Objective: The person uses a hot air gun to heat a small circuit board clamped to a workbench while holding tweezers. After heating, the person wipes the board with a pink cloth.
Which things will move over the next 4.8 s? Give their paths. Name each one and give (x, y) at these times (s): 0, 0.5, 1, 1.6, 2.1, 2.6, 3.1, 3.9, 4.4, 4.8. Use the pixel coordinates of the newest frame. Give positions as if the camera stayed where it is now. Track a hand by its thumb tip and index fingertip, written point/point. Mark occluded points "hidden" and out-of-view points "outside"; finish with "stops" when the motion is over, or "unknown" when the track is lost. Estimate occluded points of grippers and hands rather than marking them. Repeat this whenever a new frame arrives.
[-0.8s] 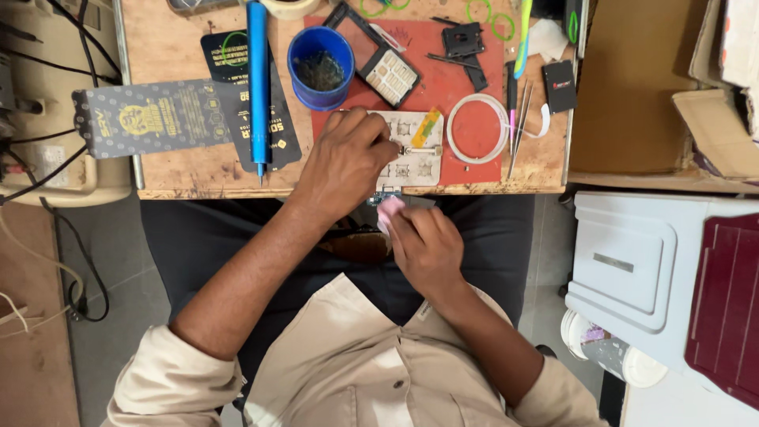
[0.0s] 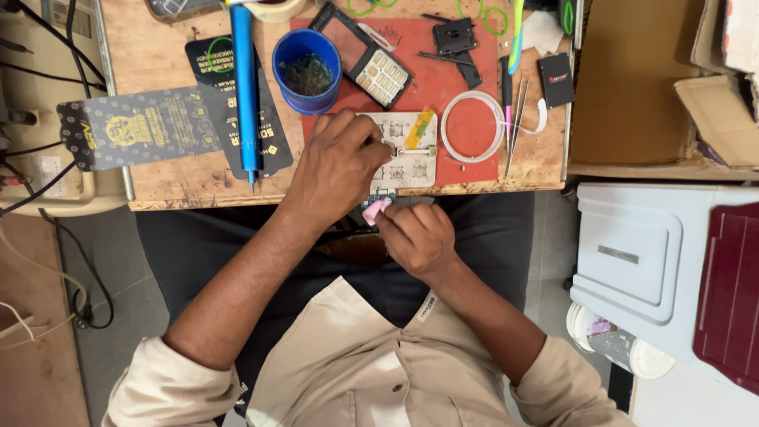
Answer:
pink cloth: (376, 211) (378, 230) (382, 207) (380, 209) (387, 206) (381, 205) (376, 220) (428, 249) (417, 228) (384, 218)
left hand: (380, 160)/(386, 157) (380, 157)/(387, 156) (381, 160)/(386, 159) (382, 160)/(386, 159) (383, 159)/(386, 158) (384, 160)/(387, 157) (381, 160)/(386, 159) (399, 237)/(398, 220) (361, 197)/(377, 158) (361, 178)/(386, 146)
right hand: (382, 219)/(380, 214) (388, 237)/(389, 231) (383, 215)/(380, 209) (384, 217)/(382, 213) (396, 216)/(391, 208) (389, 212)/(380, 202) (393, 224)/(383, 212) (454, 241)/(446, 230) (402, 227)/(407, 219) (386, 227)/(380, 216)

